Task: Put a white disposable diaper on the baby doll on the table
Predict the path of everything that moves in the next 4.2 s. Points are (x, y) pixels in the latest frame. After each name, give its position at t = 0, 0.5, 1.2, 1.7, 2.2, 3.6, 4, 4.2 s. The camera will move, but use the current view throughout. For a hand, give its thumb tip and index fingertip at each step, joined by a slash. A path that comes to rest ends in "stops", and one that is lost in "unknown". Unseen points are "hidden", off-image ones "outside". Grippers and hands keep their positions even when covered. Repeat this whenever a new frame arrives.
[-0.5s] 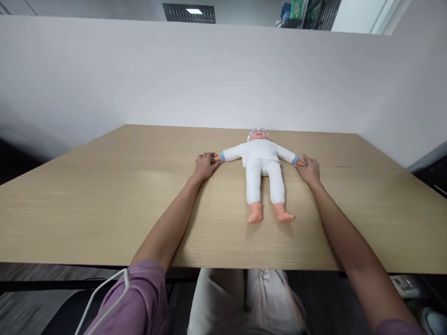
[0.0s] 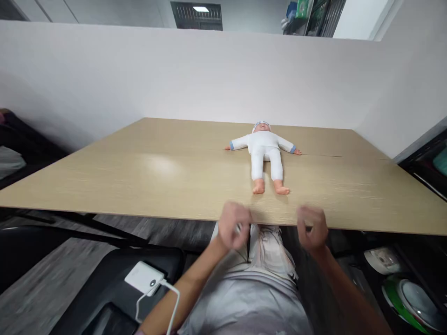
white disposable diaper: (270, 251) (268, 248) (276, 254) (274, 251) (275, 255) (272, 230) (269, 224) (268, 222)
left hand: (247, 224)/(252, 219) (272, 239)/(265, 242) (274, 265)/(268, 246) (270, 257)/(264, 252) (272, 261)/(267, 250) (250, 215)/(252, 216) (256, 181)/(278, 175) (268, 184)/(278, 183)
right hand: (298, 218)/(297, 212) (280, 241)/(278, 245) (289, 272)/(285, 251) (285, 262)/(281, 252) (291, 229)/(284, 227) (260, 218)/(257, 199) (260, 221)/(257, 199) (261, 222)/(257, 199)

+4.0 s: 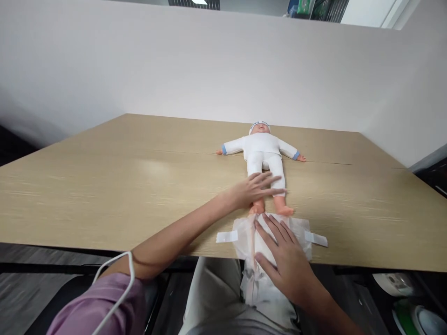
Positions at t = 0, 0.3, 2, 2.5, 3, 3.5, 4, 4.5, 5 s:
baby doll in white outfit: (263, 154) (261, 151) (257, 134) (260, 144) (258, 151) (259, 152) (259, 158) stops
white disposable diaper: (269, 256) (268, 253) hidden (260, 189) (260, 189) (260, 189) (261, 188) (260, 159) (261, 170)
left hand: (254, 196)/(281, 190) (268, 201)/(280, 200) (277, 153)/(285, 139) (267, 174)/(275, 159) (236, 192)/(252, 183) (237, 189)/(252, 184) (249, 199)/(253, 189) (256, 138)/(249, 144) (251, 150)/(248, 153)

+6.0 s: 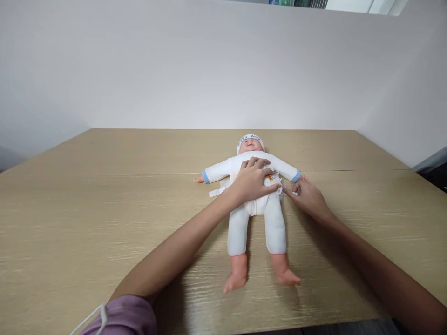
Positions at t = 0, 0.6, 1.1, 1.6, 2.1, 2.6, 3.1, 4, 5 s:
left hand: (280, 187)/(276, 177) (278, 187)/(274, 172) (268, 179)/(272, 165) (229, 197)/(240, 188) (217, 194)/(223, 181) (222, 185)/(215, 182) (243, 170)/(240, 166) (251, 227)/(242, 231) (250, 214)/(245, 214)
right hand: (284, 189)/(295, 193) (266, 170)/(278, 178) (274, 186)/(270, 174) (274, 190)/(263, 174) (274, 189)/(265, 176) (238, 184)/(245, 181) (241, 177)/(246, 182) (271, 226)/(270, 226) (261, 221)/(262, 217)

